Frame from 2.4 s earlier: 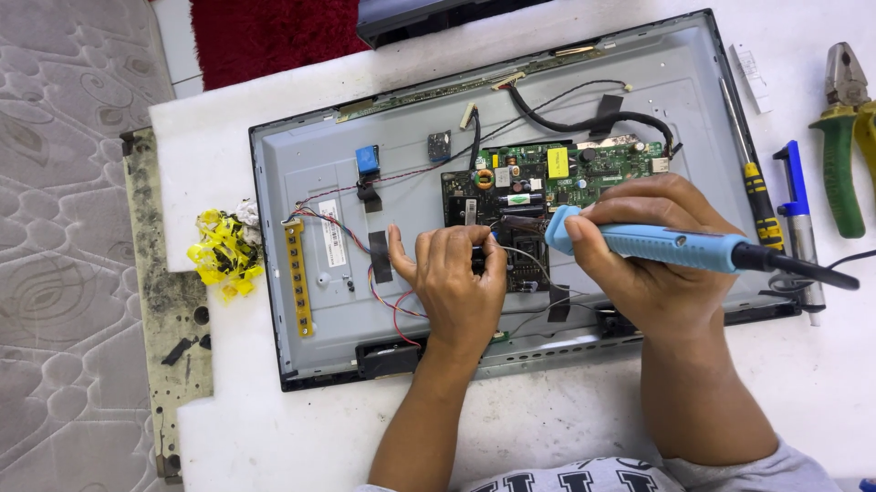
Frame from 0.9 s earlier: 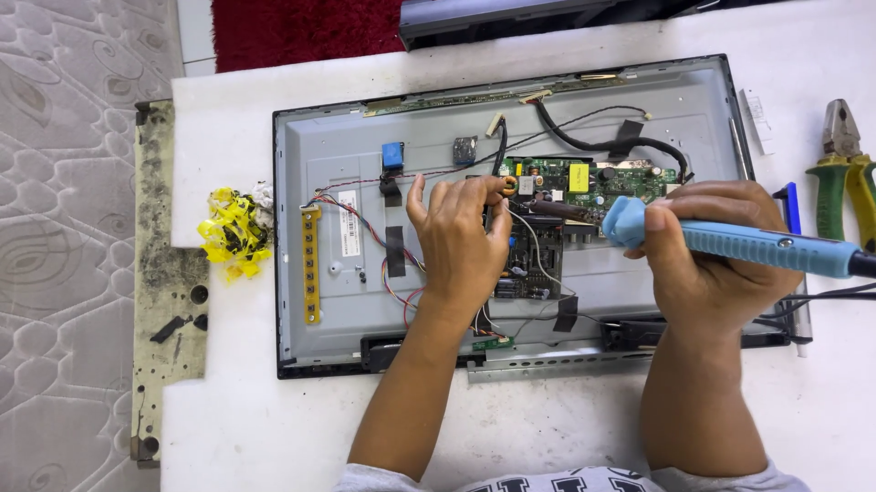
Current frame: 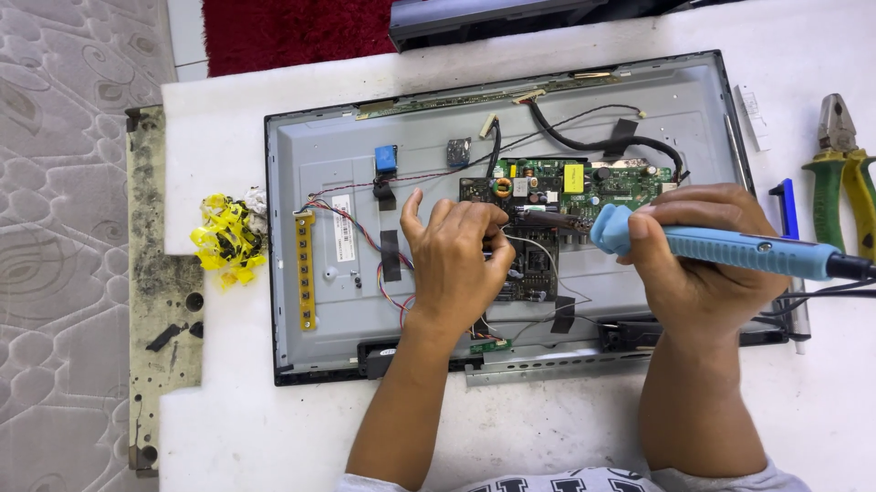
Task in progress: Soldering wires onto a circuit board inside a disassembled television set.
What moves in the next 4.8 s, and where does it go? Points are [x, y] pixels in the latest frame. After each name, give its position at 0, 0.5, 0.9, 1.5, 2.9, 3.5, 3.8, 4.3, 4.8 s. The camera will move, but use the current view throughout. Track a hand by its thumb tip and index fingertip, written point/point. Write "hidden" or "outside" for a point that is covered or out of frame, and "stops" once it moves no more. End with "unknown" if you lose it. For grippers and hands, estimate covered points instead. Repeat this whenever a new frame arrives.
light blue soldering iron: [691, 243] [710, 234] [725, 231] [709, 236] [700, 245] [686, 242] [662, 232] [620, 231] [629, 238]
thin white wire: [549, 254] [548, 257] [542, 254] [545, 260] [531, 254] [540, 266] [471, 286] [459, 279] [467, 278]
left hand: [494, 232]/[500, 224] [496, 235]/[502, 229] [493, 224]/[497, 223] [495, 228]/[503, 228] [489, 207]/[495, 208] [493, 234]/[498, 232] [444, 215]/[439, 221] [424, 218]/[421, 220] [431, 224]/[433, 223]
right hand: [632, 209]/[648, 232] [662, 198]/[672, 215] [676, 190]/[682, 212] [655, 200]/[672, 214] [649, 209]/[667, 220] [634, 208]/[655, 220] [608, 209]/[633, 206] [571, 214]/[595, 206] [582, 218]/[603, 214]

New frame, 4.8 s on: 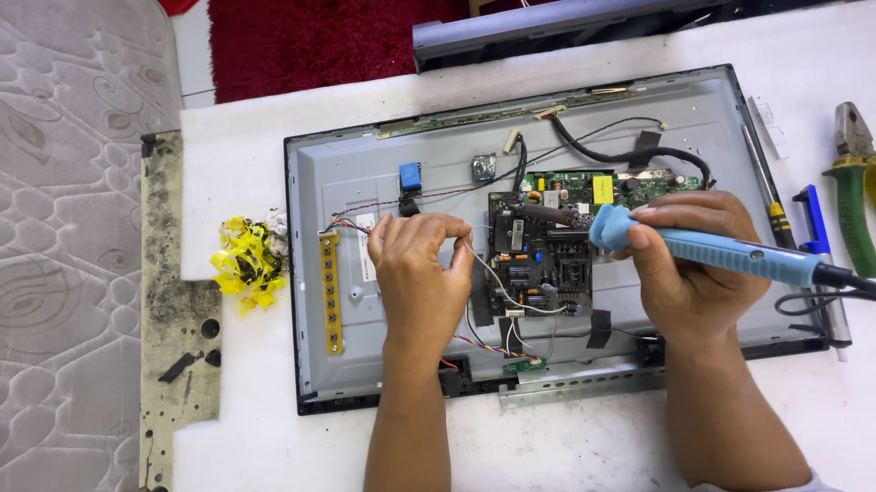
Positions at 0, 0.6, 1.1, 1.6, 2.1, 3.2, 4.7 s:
light blue soldering iron: [682, 243] [681, 245] [697, 247] [736, 262] [765, 258] [714, 256] [712, 264]
thin white wire: [504, 292] [510, 289] [513, 286] [558, 282] [578, 285] [561, 296] [581, 272]
left hand: [463, 239]/[467, 237] [464, 242]/[469, 241] [466, 241]/[472, 244] [515, 236]/[518, 236] [526, 230]/[532, 239] [521, 250]/[525, 252] [528, 257]/[533, 256]
right hand: [631, 225]/[650, 221] [631, 223]/[647, 225] [654, 227]/[665, 227] [698, 234]/[708, 239] [720, 218]/[723, 237] [661, 228]/[682, 239] [660, 233]/[683, 246]

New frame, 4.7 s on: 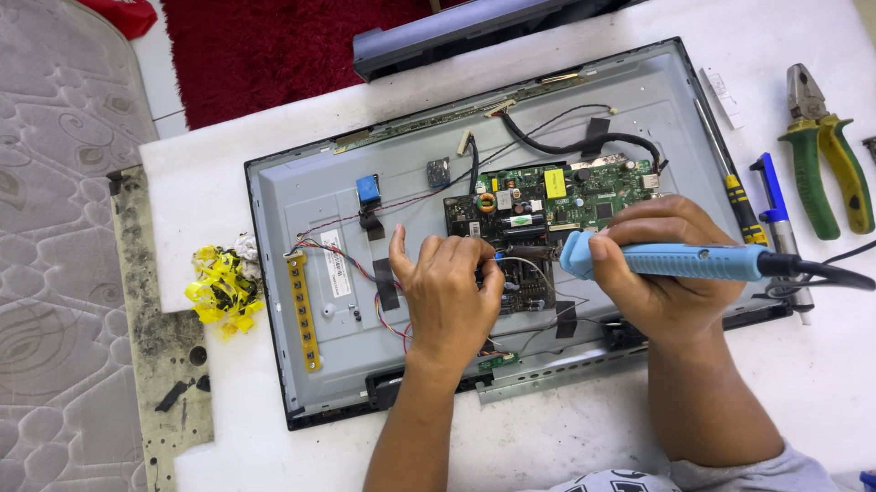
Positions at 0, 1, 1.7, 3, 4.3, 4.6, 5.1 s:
light blue soldering iron: [643, 258] [626, 261] [623, 267] [627, 267] [618, 273] stops
right hand: [593, 232]/[616, 243] [574, 240]/[593, 242] [571, 247]/[590, 246] [574, 248]/[592, 245] [562, 256]/[582, 252] stops

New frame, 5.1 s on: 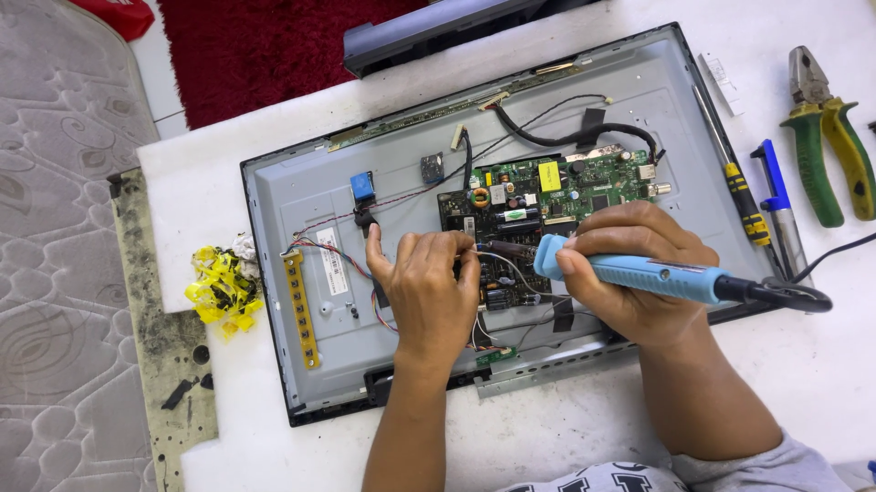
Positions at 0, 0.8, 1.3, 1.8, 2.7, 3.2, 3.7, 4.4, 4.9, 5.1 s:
light blue soldering iron: [610, 268] [609, 277] [603, 283] [600, 283] [598, 287] [590, 294] [584, 293] [582, 290] [589, 280] [595, 281]
thin white wire: [515, 268] [516, 270] [514, 270] [515, 272] [495, 266] [496, 271] [494, 272] [493, 268] stops
left hand: [465, 249]/[469, 249] [465, 261]/[469, 258] [467, 258]/[470, 256] [473, 259]/[475, 261] [443, 265]/[446, 269] [453, 267]/[454, 266] [459, 271]/[459, 272] [453, 268]/[450, 269] [447, 266]/[447, 268] [437, 266]/[439, 272]
right hand: [557, 251]/[578, 246] [553, 257]/[572, 256] [544, 262]/[567, 262] [546, 261]/[567, 262] [543, 265]/[564, 266] [535, 269]/[556, 270] [528, 270]/[551, 269] [529, 266]/[550, 267] [534, 258]/[555, 259] [542, 259]/[562, 260]

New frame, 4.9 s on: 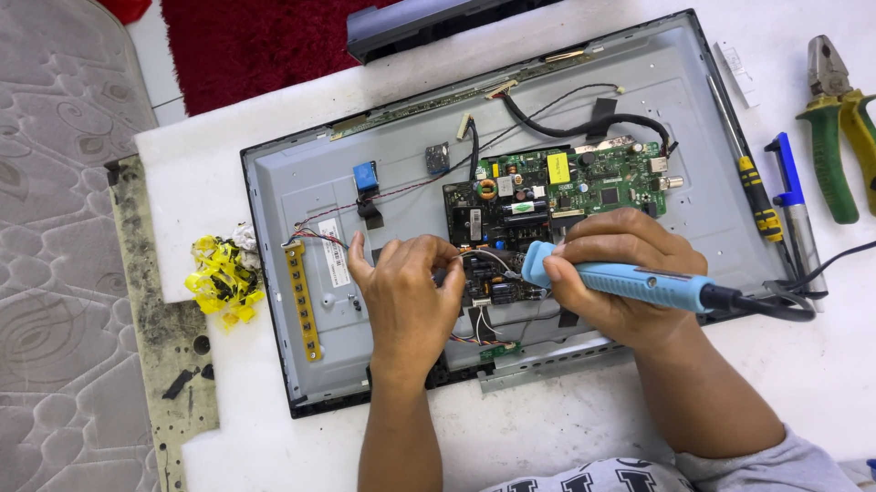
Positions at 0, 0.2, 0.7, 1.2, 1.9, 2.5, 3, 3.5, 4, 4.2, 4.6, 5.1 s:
light blue soldering iron: [600, 276] [607, 278] [626, 269] [635, 270] [631, 271] [634, 271] [623, 267] [620, 273] [654, 267] [635, 265] [632, 261] [628, 261]
thin white wire: [498, 260] [493, 263] [507, 275] [529, 268] [532, 271] [530, 271] [529, 270] [528, 272] [525, 268] stops
left hand: [451, 259]/[452, 262] [442, 259]/[444, 265] [460, 267]/[457, 270] [486, 270]/[486, 270] [494, 273]/[497, 261] [498, 276]/[484, 237] [498, 276]/[485, 235] [500, 278]/[485, 237] [481, 263]/[464, 227] [480, 258]/[464, 228] [483, 251]/[467, 226] [487, 256]/[472, 225]
right hand: [543, 253]/[564, 254] [551, 254]/[572, 255] [573, 245]/[593, 244] [580, 245]/[601, 249] [574, 246]/[593, 246] [576, 246]/[595, 246] [564, 245]/[587, 245] [564, 249]/[582, 252] [595, 238]/[614, 240] [577, 238]/[596, 237] stops

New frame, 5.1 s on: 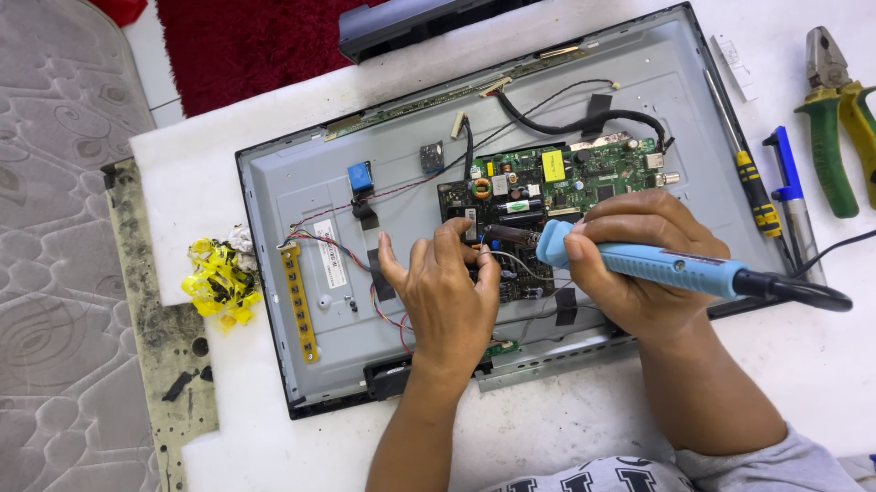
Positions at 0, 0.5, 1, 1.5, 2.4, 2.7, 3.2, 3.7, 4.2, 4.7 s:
light blue soldering iron: [621, 260] [616, 262] [608, 272] [614, 270] [607, 284] [609, 282] [613, 266] stops
right hand: [568, 231]/[586, 231] [564, 232]/[581, 235] [554, 245]/[572, 246] [561, 240]/[579, 241] [549, 256]/[568, 259] [550, 258]/[571, 259] [557, 239]/[576, 237] [566, 238]/[585, 237] stops

